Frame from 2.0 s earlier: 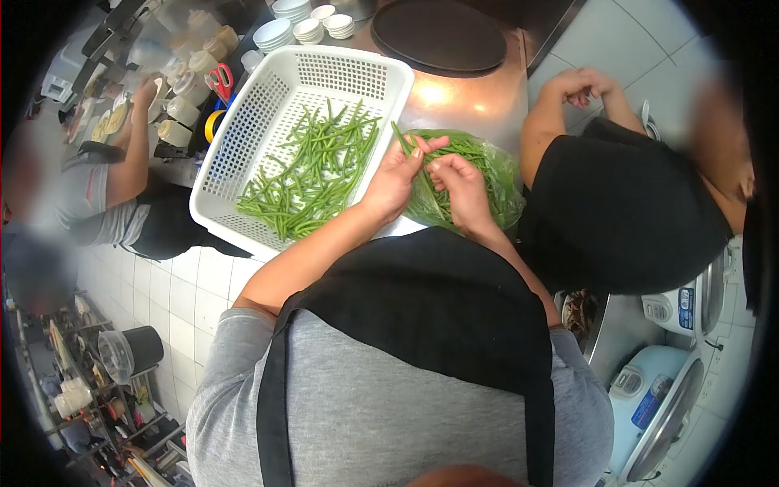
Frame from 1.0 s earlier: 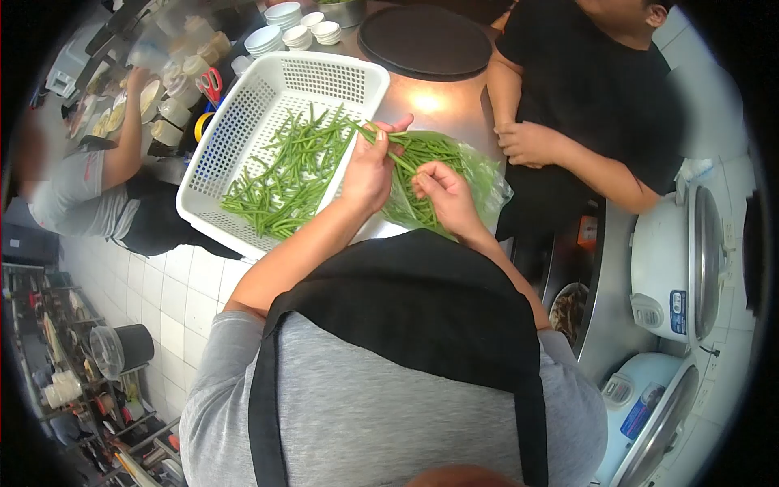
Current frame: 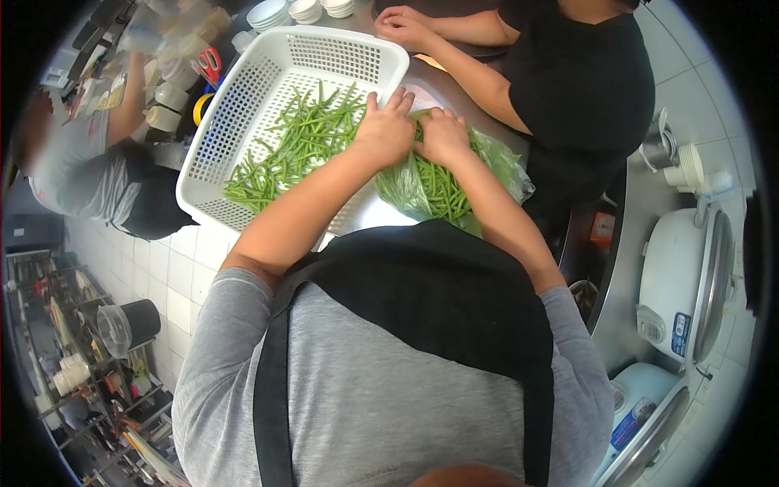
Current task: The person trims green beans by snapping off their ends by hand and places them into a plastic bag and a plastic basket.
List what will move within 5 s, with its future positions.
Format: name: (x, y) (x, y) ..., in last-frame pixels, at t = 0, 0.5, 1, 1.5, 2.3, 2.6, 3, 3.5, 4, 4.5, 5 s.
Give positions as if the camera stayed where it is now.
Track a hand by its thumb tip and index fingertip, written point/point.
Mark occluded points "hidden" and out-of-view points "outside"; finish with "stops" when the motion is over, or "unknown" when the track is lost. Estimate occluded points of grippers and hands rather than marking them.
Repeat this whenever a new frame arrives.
green plastic bag of beans: (448, 174) (467, 195) (446, 196) stops
green bean: hidden hidden hidden (454, 184) (439, 187) (388, 153) (427, 188) (287, 117) hidden hidden hidden
green bean: hidden hidden hidden hidden hidden hidden hidden hidden hidden (471, 168) (432, 173)
left hand: (403, 130)/(404, 124) (418, 188)/(432, 185) (357, 191)/(356, 143) (443, 201)/(447, 175) (426, 196)/(425, 187) (399, 158)/(400, 161) (407, 198)/(411, 188) (301, 137)/(308, 129) (341, 163)/(343, 137) (447, 189)/(448, 164) (410, 190)/(411, 176)
right hand: (419, 137)/(423, 126) (437, 180)/(437, 163) (427, 162)/(429, 153) (462, 179)/(465, 171) (472, 183)/(459, 185) (439, 190)/(438, 182) (445, 179)/(446, 177) (469, 190)/(473, 184) (434, 181)/(435, 174) (467, 179)/(473, 166) (459, 194)/(458, 179)

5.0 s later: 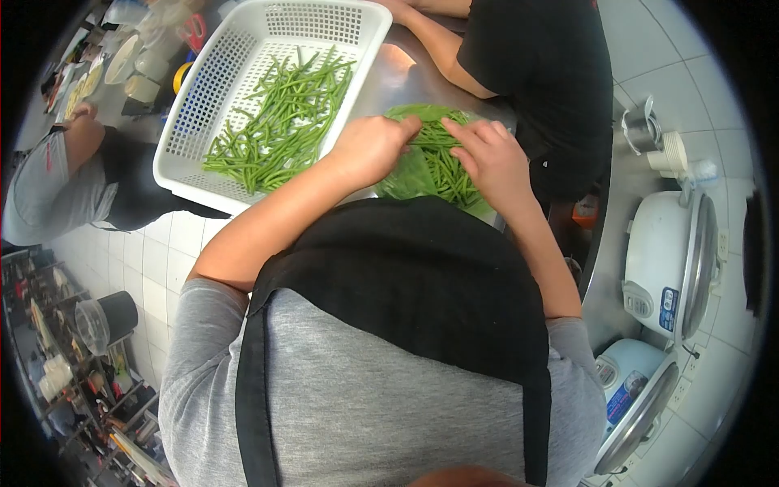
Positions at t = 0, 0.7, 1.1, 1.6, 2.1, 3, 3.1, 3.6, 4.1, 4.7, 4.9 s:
green bean: (426, 131) (422, 139) (380, 110) (425, 131) hidden hidden hidden hidden hidden hidden hidden
green bean: hidden hidden hidden hidden hidden hidden (449, 144) (452, 145) (410, 122) (444, 120) (431, 121)
left hand: (403, 148)/(404, 134) (410, 152)/(407, 144) (400, 118)/(395, 114) (425, 149)/(421, 149) (267, 111)/(264, 94) (422, 145)/(425, 133) (434, 154)/(441, 143) (427, 161)/(431, 152) (422, 126)/(422, 121) (436, 131)/(436, 126) (410, 127)/(412, 117)
right hand: (455, 151)/(455, 136) (433, 136)/(431, 131) (422, 146)/(422, 140) (426, 124)/(427, 125) (445, 150)/(450, 143) (450, 149)/(450, 141) (456, 153)/(455, 144) (462, 143)/(461, 137) (435, 154)/(433, 150) (454, 123)/(450, 126) (445, 134)/(448, 124)

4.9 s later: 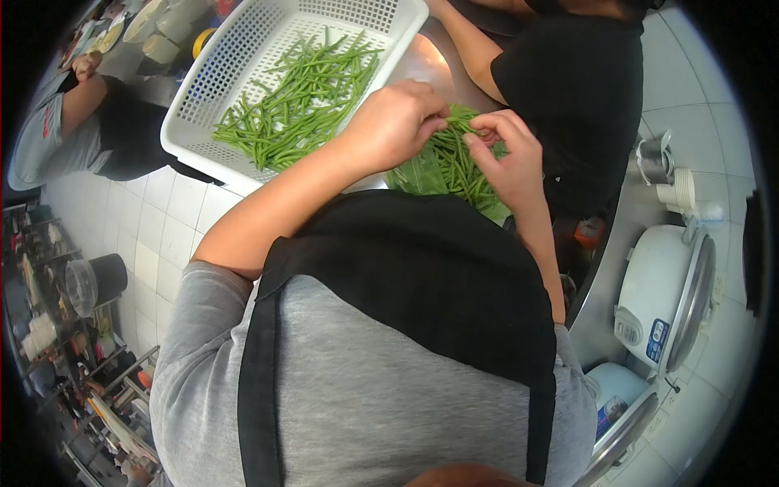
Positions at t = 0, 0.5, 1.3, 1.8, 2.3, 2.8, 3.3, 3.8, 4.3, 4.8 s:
green bean: (460, 122) (477, 117) hidden hidden hidden hidden hidden hidden hidden hidden
green bean: hidden hidden hidden (492, 144) (433, 170) (308, 196) (187, 263) (151, 323) (175, 334) (194, 267)
left hand: (438, 125)/(441, 115) (465, 128)/(464, 119) (319, 92)/(316, 69) (476, 155)/(486, 134) (415, 186)/(420, 174) (293, 173)/(295, 171) (155, 275)/(160, 268) (133, 327)/(133, 322) (164, 338)/(161, 333) (176, 275)/(175, 271)
right hand: (472, 137)/(476, 128) (489, 116)/(481, 122) (443, 136)/(442, 127) (505, 152)/(504, 141) (441, 180)/(446, 178) (332, 178)/(338, 183) (219, 243)/(218, 256) (171, 323)/(173, 319) (171, 315)/(181, 319) (416, 153)/(422, 136)

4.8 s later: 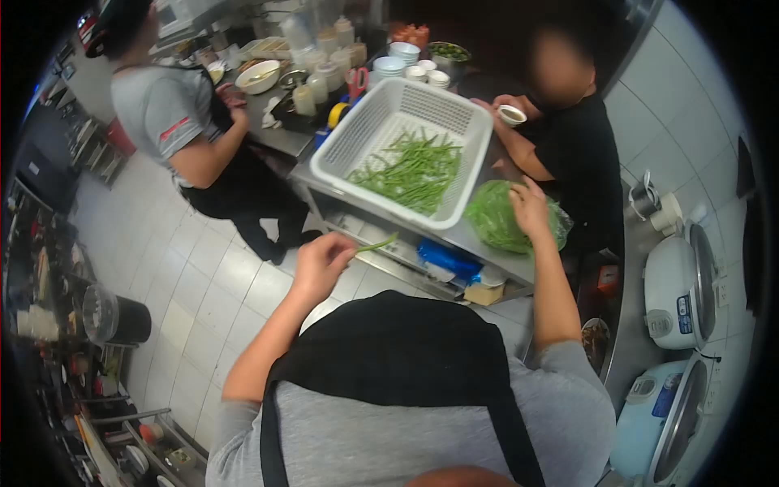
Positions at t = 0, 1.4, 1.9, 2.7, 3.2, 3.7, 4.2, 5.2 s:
green bean: (376, 245) (428, 216) (370, 242) (301, 280) (411, 240) (459, 274) (478, 248) (436, 246)
left hand: (351, 252)/(351, 248) (418, 232)/(424, 208) (356, 254)/(355, 243) (302, 282)/(297, 280) (405, 252)/(399, 246) (454, 277)/(449, 273) (478, 255)/(469, 256) (416, 239)/(407, 230)
right hand: (513, 195)/(514, 187) (426, 219)/(420, 224) (383, 249)/(386, 245) (456, 105)/(456, 98) (428, 236)/(423, 233) (468, 271)/(465, 268) (479, 243)/(479, 243) (519, 209)/(526, 211)

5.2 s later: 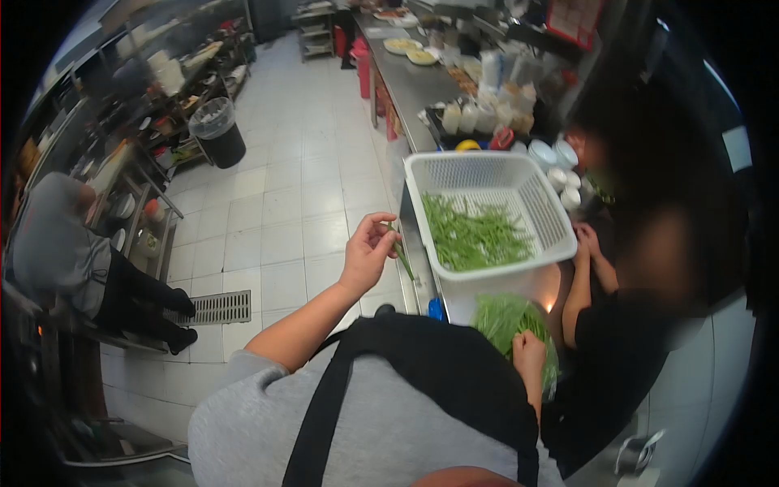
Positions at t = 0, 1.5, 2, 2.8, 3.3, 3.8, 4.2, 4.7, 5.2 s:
green plastic bag of beans: (511, 335) (511, 335) (511, 335) (511, 335) (511, 335) (518, 348) (503, 310) (496, 306) (490, 304)
green bean: (403, 256) hidden (636, 248) (612, 181) hidden hidden hidden hidden hidden
left hand: (394, 235)/(394, 223) (388, 278)/(390, 289) (377, 281)/(378, 294) (345, 289)/(348, 300) (396, 302)/(394, 309) (496, 331)/(512, 336) (477, 308)/(478, 306) (469, 323)/(478, 318) (447, 327)/(462, 317)
right hand: (517, 332)/(522, 341) (613, 242)/(596, 226) (629, 243)/(624, 238) (607, 207)/(586, 203) (466, 324)/(471, 321) (549, 374)/(560, 371) (524, 326)/(531, 321) (494, 302)/(493, 291) (489, 294)/(497, 276)

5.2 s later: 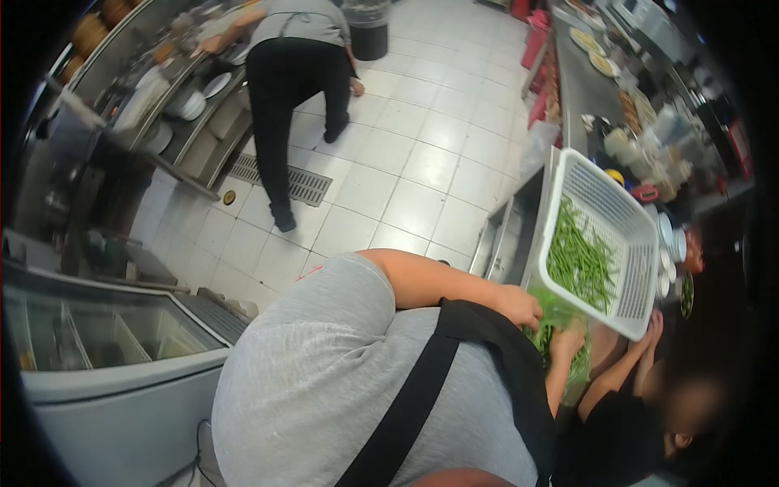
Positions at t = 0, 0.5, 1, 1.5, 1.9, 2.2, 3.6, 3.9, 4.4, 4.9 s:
green plastic bag of beans: (560, 335) (554, 331) (553, 324) (557, 325) (558, 337) (560, 345) (564, 352) stops
green bean: hidden hidden hidden hidden (601, 348) (626, 362) (532, 334) (582, 300) (597, 280) (534, 322)
left hand: (516, 332)/(534, 331) (492, 313)/(504, 306) (489, 308)/(499, 301) (491, 306)/(501, 298) (507, 302)/(521, 295) (519, 303)/(534, 295) (520, 339)/(521, 327) (565, 275)/(562, 280) (588, 278)/(577, 290) (519, 318)/(518, 312)
right hand: (559, 323)/(575, 311) (567, 323)/(575, 314) (582, 319)/(586, 315) (582, 348)/(587, 336) (614, 349)/(619, 337) (641, 368)/(640, 356) (535, 342)/(539, 330) (584, 322)/(600, 303) (607, 305)/(615, 293) (542, 335)/(544, 334)

